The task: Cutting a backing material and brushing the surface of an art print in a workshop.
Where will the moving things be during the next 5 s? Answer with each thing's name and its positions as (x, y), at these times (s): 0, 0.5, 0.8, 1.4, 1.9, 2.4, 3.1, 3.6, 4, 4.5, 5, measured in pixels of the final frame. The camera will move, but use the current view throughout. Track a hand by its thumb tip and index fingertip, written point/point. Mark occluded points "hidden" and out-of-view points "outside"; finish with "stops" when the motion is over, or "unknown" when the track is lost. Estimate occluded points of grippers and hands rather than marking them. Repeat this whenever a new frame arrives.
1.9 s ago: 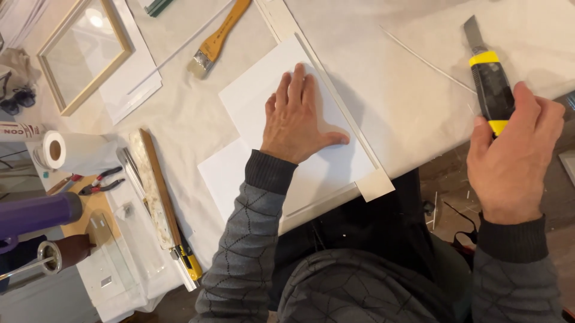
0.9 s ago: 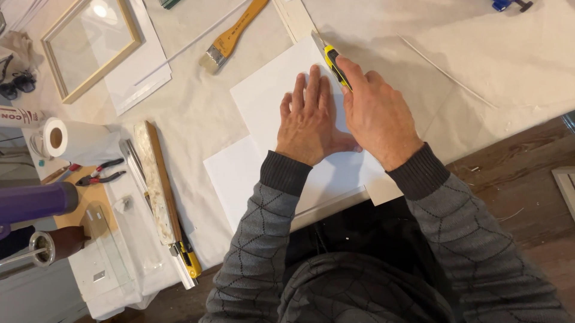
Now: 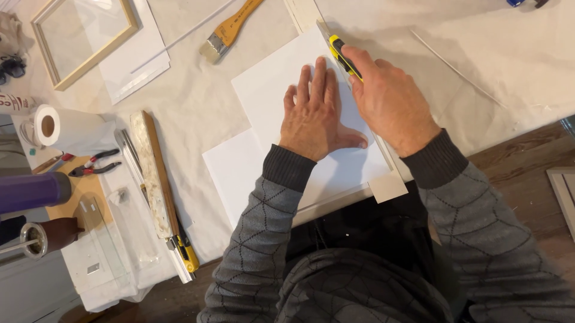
black and yellow utility knife: (344, 57) (350, 64) (362, 81) (402, 140) (430, 188) (442, 221) (445, 232) (445, 235) (499, 215) (354, 64) (345, 62)
right hand: (351, 80)/(349, 47) (356, 87)/(356, 55) (368, 105)/(367, 72) (404, 165)/(404, 132) (430, 216)/(427, 177) (442, 252)/(444, 212) (447, 268)/(447, 222) (445, 268)/(447, 227) (483, 234)/(499, 197) (362, 87)/(364, 54) (355, 83)/(354, 50)

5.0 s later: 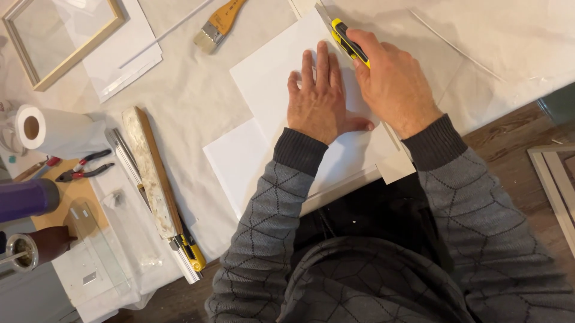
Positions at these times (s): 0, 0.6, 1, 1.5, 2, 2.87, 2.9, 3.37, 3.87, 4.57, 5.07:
black and yellow utility knife: (349, 41) (359, 50) (399, 113) (449, 183) (462, 203) (463, 75) stops
white backing board: (311, 100) (311, 100) (311, 100) (311, 100) (311, 100) (311, 100) (311, 100) (311, 100) (312, 99) (333, 68) (296, 121)
thin white trimmed strip: hidden hidden (366, 85) (366, 85) (366, 85) (366, 85) (366, 85) (487, 51) (467, 35) stops
left hand: (373, 133)/(327, 53) (372, 134)/(328, 55) (374, 132)/(329, 55) (377, 131)/(332, 54) (377, 129)/(330, 53) (371, 126)/(325, 52) (371, 127)/(325, 52) (372, 124)/(324, 50) (300, 51)/(271, 22) (223, 4)/outside (192, 148)/(184, 133)
right hand: (356, 65)/(355, 31) (365, 69)/(363, 41) (402, 135)/(402, 105) (448, 208)/(447, 170) (458, 228)/(458, 191) (423, 118)/(437, 99) (415, 120)/(428, 106) (486, 86)/(493, 89) (361, 196)/(354, 186) (392, 162)/(385, 135) (384, 150)/(392, 111)

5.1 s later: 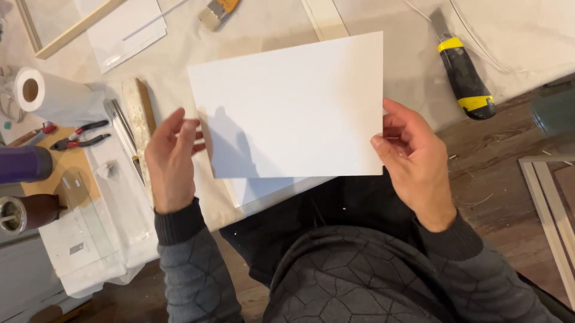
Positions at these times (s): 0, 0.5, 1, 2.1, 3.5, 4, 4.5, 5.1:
black and yellow utility knife: (462, 72) (462, 72) (462, 72) (462, 72) (462, 72) (450, 71) (376, 84) (357, 74)
white backing board: (292, 109) (325, 114) (256, 112) (282, 119) stops
left hand: (189, 125)/(181, 110) (225, 164)/(216, 137) (255, 33)/(235, 17) (235, 191)/(216, 167) (221, 171)/(200, 155) (358, 138)/(330, 72) (360, 146)/(328, 69) (358, 143)/(329, 69)
right hand: (373, 140)/(384, 104) (414, 105)/(410, 80) (279, 230)/(267, 214) (371, 130)/(377, 114) (432, 111)/(451, 92) (438, 106)/(478, 67) (373, 112)/(376, 77) (357, 101)/(357, 69)

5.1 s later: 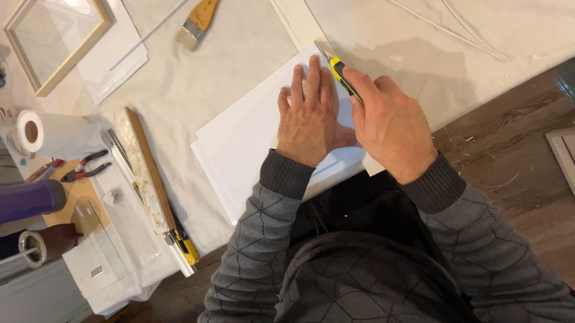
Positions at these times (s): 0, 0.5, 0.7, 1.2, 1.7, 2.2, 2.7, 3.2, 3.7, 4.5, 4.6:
black and yellow utility knife: (345, 78) (346, 75) (345, 76) (352, 87) (377, 123) (400, 157) (413, 179) (418, 188) (406, 121) (347, 79) (345, 78)
right hand: (352, 102)/(348, 69) (353, 95)/(352, 65) (352, 95)/(350, 66) (358, 106)/(356, 78) (383, 141)/(380, 112) (404, 179)/(401, 145) (417, 203)/(411, 168) (426, 215)/(420, 180) (406, 139)/(411, 102) (350, 98)/(353, 70) (350, 96)/(352, 68)

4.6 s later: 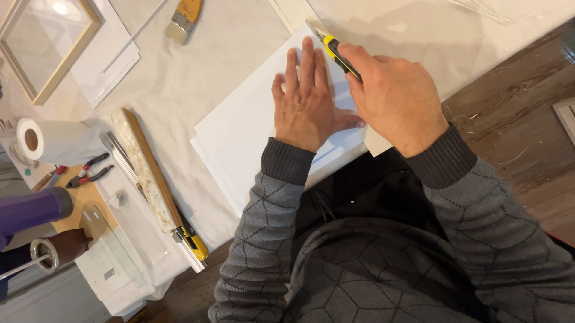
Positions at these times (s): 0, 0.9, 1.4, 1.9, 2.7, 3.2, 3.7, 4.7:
black and yellow utility knife: (341, 57) (365, 97) (410, 159) (443, 161) (397, 136) (447, 62) (376, 14) outside
thin white trimmed strip: hidden hidden (345, 68) (345, 68) (347, 68) (388, 40) (372, 5) (372, 5)
left hand: (363, 128)/(315, 51) (364, 128)/(316, 51) (367, 127)/(316, 51) (366, 127)/(315, 50) (368, 127)/(317, 49) (369, 125)/(317, 50) (369, 125)/(314, 51) (265, 88)/(242, 64)
right hand: (347, 77)/(347, 48) (379, 118)/(378, 91) (423, 179)/(421, 145) (451, 174)/(454, 134) (408, 145)/(409, 116) (458, 83)/(482, 45) (390, 37)/(406, 20) (309, 178)/(300, 172)

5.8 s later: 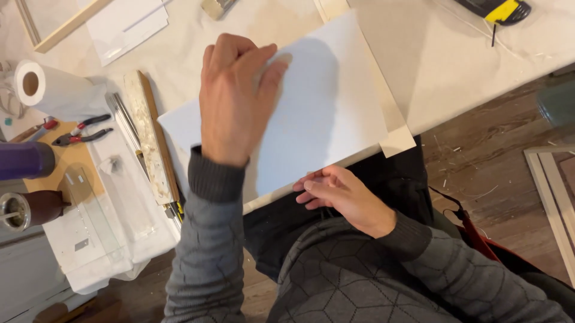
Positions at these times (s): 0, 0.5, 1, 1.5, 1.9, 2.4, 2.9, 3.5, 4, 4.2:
white backing board: (283, 112) (293, 126) (278, 155) (297, 151) (297, 149) (290, 129) (295, 128) (274, 101) (299, 95) (301, 97)
left hand: (281, 66)/(271, 53) (294, 131)/(275, 98) (294, 158)/(280, 127) (260, 169)/(239, 148) (204, 206)/(151, 196) (238, 195)/(192, 182) (244, 193)/(202, 178) (243, 36)/(227, 33) (263, 37)/(251, 28) (264, 39)/(254, 28)
right hand: (311, 182)/(306, 182) (312, 162)/(300, 168) (318, 183)/(312, 157) (331, 150)/(314, 109) (336, 144)/(318, 107) (367, 129)/(378, 81) (364, 133)/(380, 98) (321, 195)/(307, 187) (338, 183)/(327, 173) (336, 185)/(328, 173)

